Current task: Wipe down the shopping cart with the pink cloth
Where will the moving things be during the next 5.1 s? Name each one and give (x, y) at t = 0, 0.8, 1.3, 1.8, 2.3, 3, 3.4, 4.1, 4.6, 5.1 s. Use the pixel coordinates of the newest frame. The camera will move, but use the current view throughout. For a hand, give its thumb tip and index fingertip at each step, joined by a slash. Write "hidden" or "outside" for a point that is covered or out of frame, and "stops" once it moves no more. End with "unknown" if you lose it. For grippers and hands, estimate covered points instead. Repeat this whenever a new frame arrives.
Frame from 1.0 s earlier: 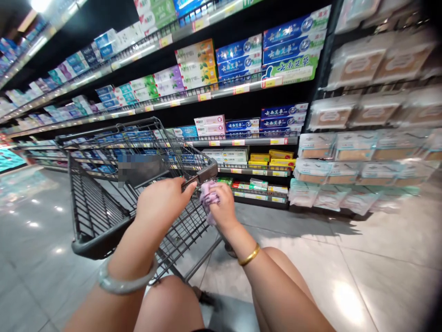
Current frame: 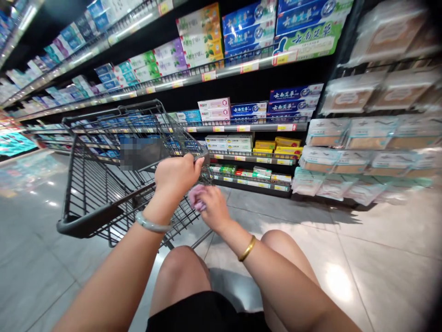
dark gray wire shopping cart: (135, 180) (110, 193) (114, 188) (119, 190) (105, 193) (111, 190) (117, 192) (121, 202) stops
pink cloth: (198, 196) (196, 209) (192, 200) (193, 199) (182, 195) (168, 194) (149, 197) (158, 197) (181, 183) (172, 175)
left hand: (202, 159)/(187, 166) (171, 178)/(155, 190) (163, 183)/(148, 195) (174, 172)/(165, 179) (157, 189)/(149, 193) (136, 208)/(130, 202) (119, 226)/(121, 214) (161, 166)/(159, 172) stops
right hand: (203, 201)/(198, 199) (202, 212)/(196, 208) (196, 197)/(191, 193) (196, 196)/(190, 190) (187, 194)/(181, 189) (174, 195)/(168, 189) (156, 205)/(150, 198) (166, 202)/(156, 197) (185, 183)/(177, 178) (177, 177)/(168, 169)

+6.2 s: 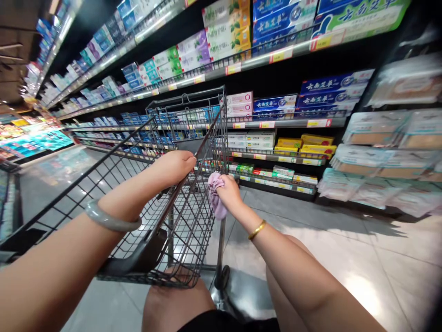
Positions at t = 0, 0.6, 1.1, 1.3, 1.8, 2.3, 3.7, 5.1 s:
dark gray wire shopping cart: (159, 196) (158, 195) (157, 191) (158, 193) (159, 194) (167, 187) hidden (155, 190)
pink cloth: (216, 191) (211, 192) (201, 205) (216, 187) (213, 175) (207, 162) (202, 158) (196, 194)
left hand: (195, 159)/(192, 170) (195, 159)/(192, 170) (195, 159)/(191, 170) (196, 158)/(192, 170) (196, 162)/(189, 170) (191, 170)/(184, 178) unknown
right hand: (220, 186)/(215, 183) (215, 191)/(209, 186) (204, 208)/(199, 202) (220, 189)/(217, 185) (219, 176)/(216, 170) (211, 162)/(207, 155) (212, 166)/(201, 163) (186, 213)/(185, 214)

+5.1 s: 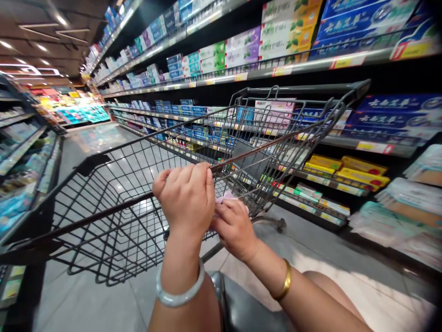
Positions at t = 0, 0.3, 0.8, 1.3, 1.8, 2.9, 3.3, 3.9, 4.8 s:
dark gray wire shopping cart: (190, 184) (190, 187) (191, 187) (193, 185) (189, 186) (200, 182) (198, 183) (194, 185) (203, 186)
pink cloth: (227, 198) (220, 210) (222, 221) (218, 218) (227, 203) (248, 184) (243, 181) (296, 165) (263, 183)
left hand: (210, 172)/(211, 168) (208, 174)/(208, 168) (206, 175)/(208, 167) (207, 176)/(210, 168) (211, 174)/(209, 168) (195, 172)/(194, 176) unknown
right hand: (213, 216)/(211, 217) (218, 216)/(215, 217) (204, 235)/(204, 234) (212, 226)/(211, 228) (228, 210)/(222, 212) (256, 189)/(248, 187) (248, 184)/(241, 181) (296, 166)/(295, 162) (259, 199)/(255, 197)

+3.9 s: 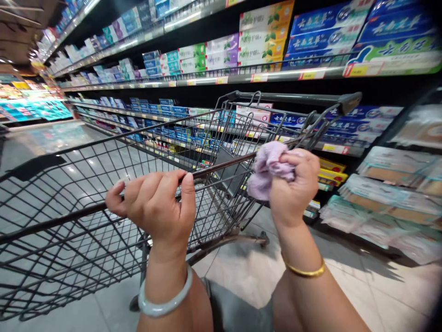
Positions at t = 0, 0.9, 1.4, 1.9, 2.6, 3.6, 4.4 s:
dark gray wire shopping cart: (169, 194) (178, 194) (179, 197) (181, 196) (187, 193) (181, 194) (188, 192)
pink cloth: (269, 169) (241, 186) (228, 212) (240, 201) hidden (265, 190) (286, 188)
left hand: (186, 179)/(186, 179) (209, 177)/(211, 163) (191, 178)/(199, 172) (218, 181)/(223, 163) (222, 180)/(221, 161) (208, 175)/(211, 163) (190, 179)/(197, 172)
right hand: (269, 169)/(268, 165) (238, 202)/(234, 200) (233, 211)/(229, 210) (248, 205)/(244, 204) unknown

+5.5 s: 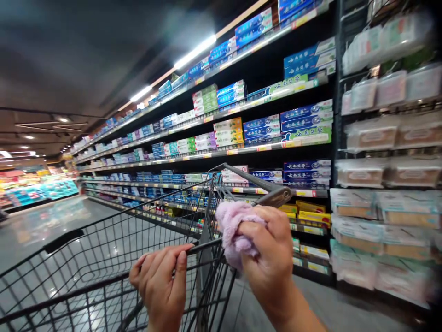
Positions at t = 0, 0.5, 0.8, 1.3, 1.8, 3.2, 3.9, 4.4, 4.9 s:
dark gray wire shopping cart: (148, 258) (156, 251) (140, 270) (167, 264) (158, 258) (93, 285) (88, 292) (118, 267) (116, 267)
pink cloth: (238, 231) (245, 247) (260, 247) (287, 230) (305, 192) hidden (233, 221) (220, 204) (156, 243)
left hand: (184, 255)/(189, 250) (162, 261)/(167, 257) (184, 250)/(188, 235) (217, 224)/(223, 238) (212, 230)/(218, 249) (204, 245)/(199, 277) (181, 256)/(172, 296) (138, 262)/(137, 294) unknown
right hand: (240, 235)/(232, 234) (253, 262)/(239, 253) (259, 261)/(249, 251) (304, 230)/(301, 231) (313, 203)/(307, 206) unknown

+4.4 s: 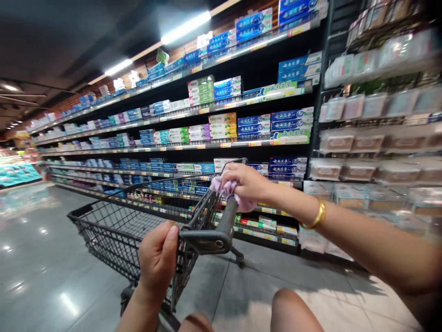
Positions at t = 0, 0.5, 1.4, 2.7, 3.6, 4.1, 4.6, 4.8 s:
dark gray wire shopping cart: (159, 231) (161, 229) (166, 226) (164, 224) (170, 217) (168, 225) (155, 231) (156, 232)
pink cloth: (228, 189) (190, 213) (202, 191) (183, 194) (206, 179) (197, 191) (172, 210) (211, 188)
right hand: (234, 189)/(221, 193) (201, 213)/(190, 215) (205, 199)/(197, 199) (189, 201)/(178, 196) (204, 190)/(197, 184) (199, 199)/(193, 193) (186, 220)/(177, 216) (203, 200)/(198, 192)

